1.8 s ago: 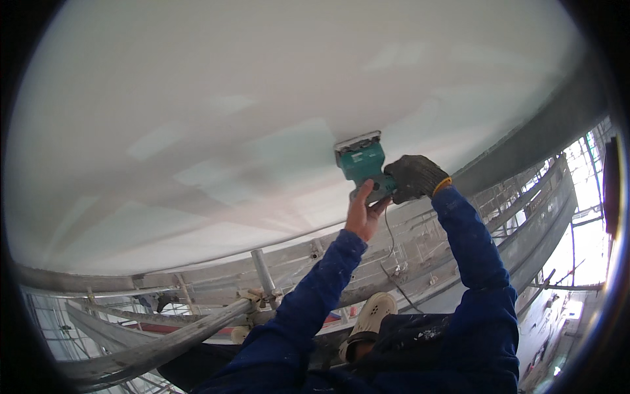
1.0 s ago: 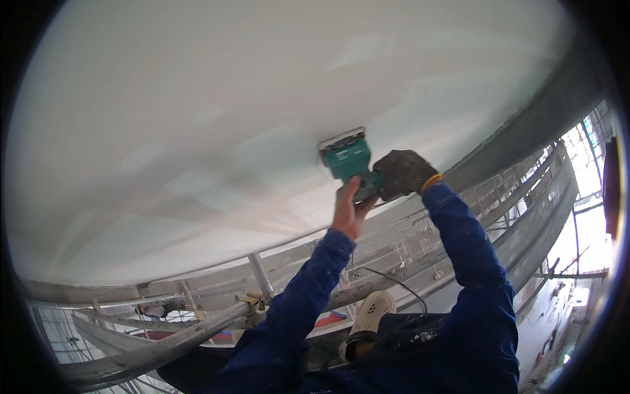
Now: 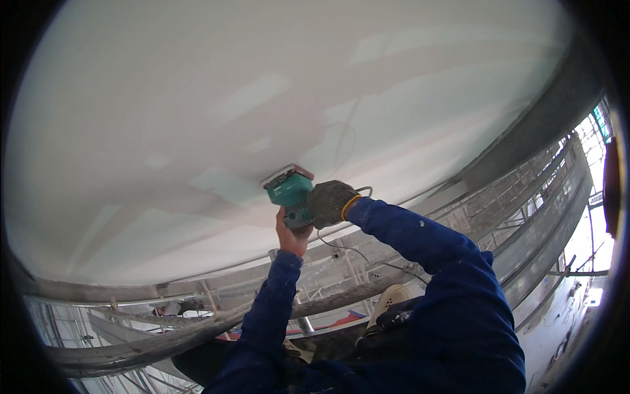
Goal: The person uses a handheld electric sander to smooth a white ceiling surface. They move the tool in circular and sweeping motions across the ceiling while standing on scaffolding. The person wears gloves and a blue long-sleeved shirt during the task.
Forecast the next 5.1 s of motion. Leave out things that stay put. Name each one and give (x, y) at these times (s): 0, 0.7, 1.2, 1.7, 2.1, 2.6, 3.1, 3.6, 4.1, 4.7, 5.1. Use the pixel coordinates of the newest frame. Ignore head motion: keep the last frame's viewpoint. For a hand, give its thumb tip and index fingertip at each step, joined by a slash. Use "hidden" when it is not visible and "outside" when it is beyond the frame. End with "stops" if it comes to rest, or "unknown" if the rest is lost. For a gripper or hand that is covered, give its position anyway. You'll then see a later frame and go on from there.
teal electric sander: (292, 193) (322, 179) (280, 200) (324, 184) (278, 203) (238, 220) (301, 197) (297, 200) (274, 209) (335, 180) (288, 198)
left hand: (283, 206)/(296, 200) (313, 192)/(326, 188) (269, 211)/(283, 209) (315, 194)/(325, 196) (271, 214)/(280, 213) (230, 228)/(241, 227) (293, 207)/(305, 209) (288, 208)/(299, 210) (264, 217)/(278, 216) (327, 186)/(334, 194) (289, 218)/(290, 214)
right hand: (323, 223)/(321, 210) (353, 211)/(352, 194) (310, 228)/(309, 213) (352, 215)/(352, 197) (304, 234)/(306, 218) (265, 249)/(268, 237) (328, 225)/(329, 211) (322, 230)/(323, 217) (301, 238)/(303, 224) (354, 219)/(360, 200) (303, 236)/(307, 215)

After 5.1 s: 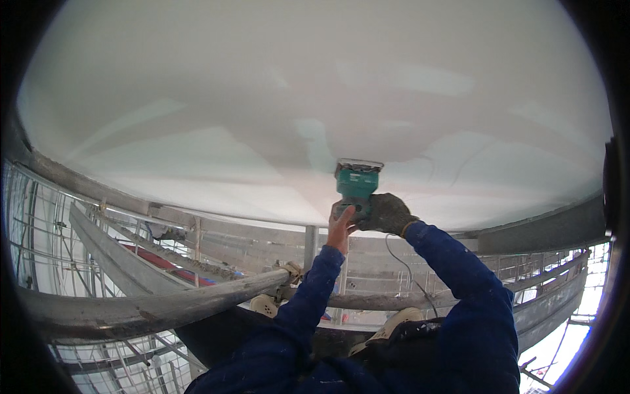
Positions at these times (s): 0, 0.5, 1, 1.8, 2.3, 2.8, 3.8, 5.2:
teal electric sander: (357, 185) (292, 177) (361, 177) (278, 168) (336, 163) (286, 165) (354, 165) (298, 188)
left hand: (350, 205)/(348, 201) (278, 197)/(286, 190) (358, 201)/(347, 191) (260, 187)/(265, 181) (335, 187)/(319, 178) (269, 185)/(270, 179) (364, 195)/(337, 178) (285, 207)/(292, 206)
right hand: (358, 230)/(367, 210) (292, 222)/(302, 206) (356, 226)/(365, 203) (276, 218)/(291, 203) (332, 220)/(344, 198) (284, 218)/(297, 200) (356, 219)/(353, 189) (293, 223)/(312, 209)

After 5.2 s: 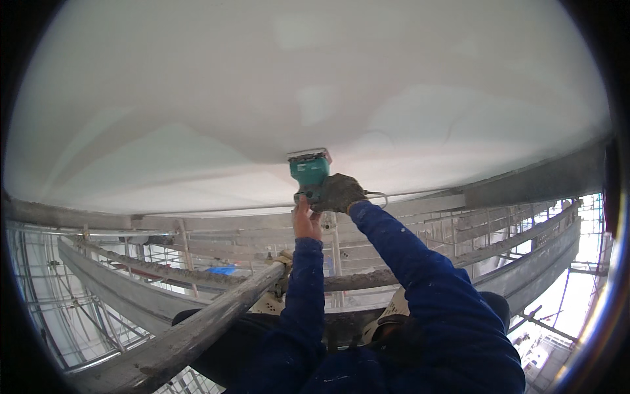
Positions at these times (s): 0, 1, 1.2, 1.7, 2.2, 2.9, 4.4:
teal electric sander: (310, 173) (309, 178) (283, 180) (281, 179) (330, 173) (298, 178) (290, 177)
left hand: (300, 197)/(304, 194) (299, 203)/(303, 200) (268, 205)/(275, 202) (277, 205)/(277, 202) (323, 205)/(323, 199) (289, 207)/(290, 203) (279, 211)/(282, 203)
right hand: (314, 213)/(329, 194) (314, 212)/(327, 196) (286, 214)/(301, 197) (285, 216)/(302, 197) (333, 210)/(346, 190) (302, 214)/(318, 195) (292, 214)/(306, 193)

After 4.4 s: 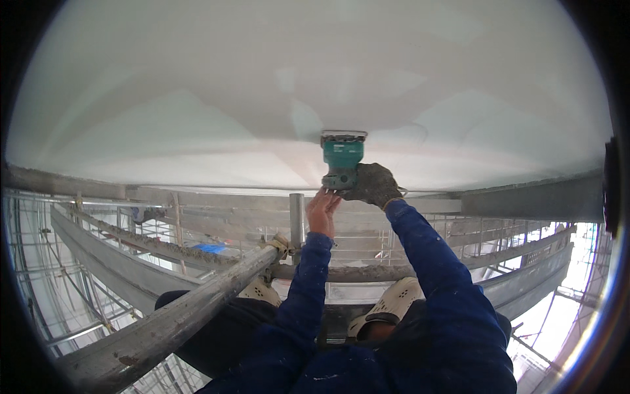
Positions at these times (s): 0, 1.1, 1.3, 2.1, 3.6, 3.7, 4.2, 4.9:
teal electric sander: (343, 158) (342, 158) (359, 157) (380, 159) (338, 166) stops
left hand: (326, 195)/(326, 185) (330, 197)/(324, 186) (344, 196)/(338, 185) (366, 198)/(362, 186) (327, 201)/(324, 189) (323, 200)/(321, 189) (314, 194)/(314, 190) (278, 151)/(276, 138)
right hand: (342, 199)/(357, 178) (339, 199)/(357, 178) (353, 196)/(368, 179) (375, 197)/(389, 180) (340, 200)/(354, 183) (337, 200)/(350, 184) (339, 198)/(350, 185) (340, 196)/(352, 183)

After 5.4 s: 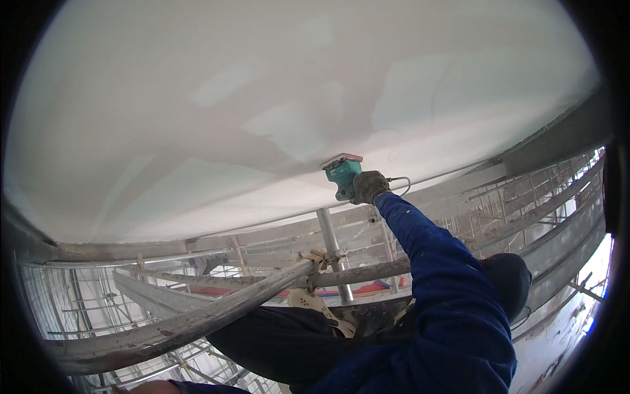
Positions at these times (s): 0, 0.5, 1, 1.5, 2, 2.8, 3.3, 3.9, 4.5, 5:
teal electric sander: (344, 174) (363, 167) (378, 162) (361, 170) (375, 163) (383, 158) (360, 165) (397, 160) (386, 166) (355, 178)
left hand: outside/(107, 389) (108, 346)/(95, 312) (103, 344)/(93, 312) (105, 353)/(90, 317) (104, 345)/(91, 313) (104, 353)/(96, 316) (102, 353)/(93, 316) (103, 358)/(92, 319) (105, 371)/(87, 337) (107, 384)/(85, 337)
right hand: (357, 202)/(363, 189) (376, 195)/(382, 182) (394, 190)/(398, 177) (374, 197)/(380, 183) (388, 192)/(396, 178) (396, 190)/(404, 173) (375, 195)/(381, 181) (407, 188)/(413, 173) (398, 192)/(405, 178) (364, 202)/(371, 187)

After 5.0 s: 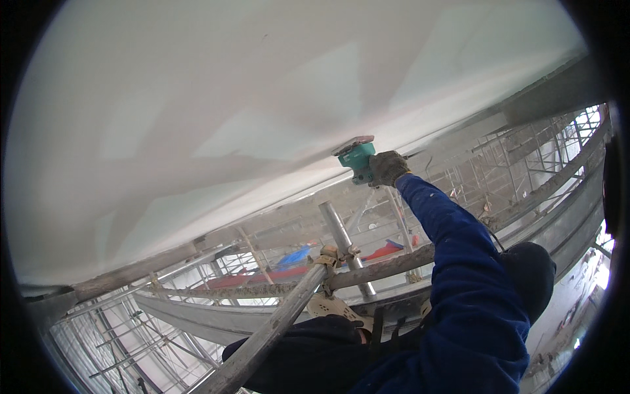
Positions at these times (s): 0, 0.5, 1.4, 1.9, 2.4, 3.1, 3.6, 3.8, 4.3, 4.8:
teal electric sander: (358, 158) (370, 154) (349, 162) (367, 156) (386, 146) (335, 164) (364, 151) (380, 144) (374, 144) (352, 155)
right hand: (373, 185)/(378, 165) (383, 179)/(388, 161) (365, 189)/(369, 171) (378, 181)/(382, 163) (400, 171)/(404, 154) (352, 195)/(361, 175) (383, 183)/(389, 161) (397, 176)/(404, 157) (392, 177)/(398, 157) (371, 188)/(378, 167)

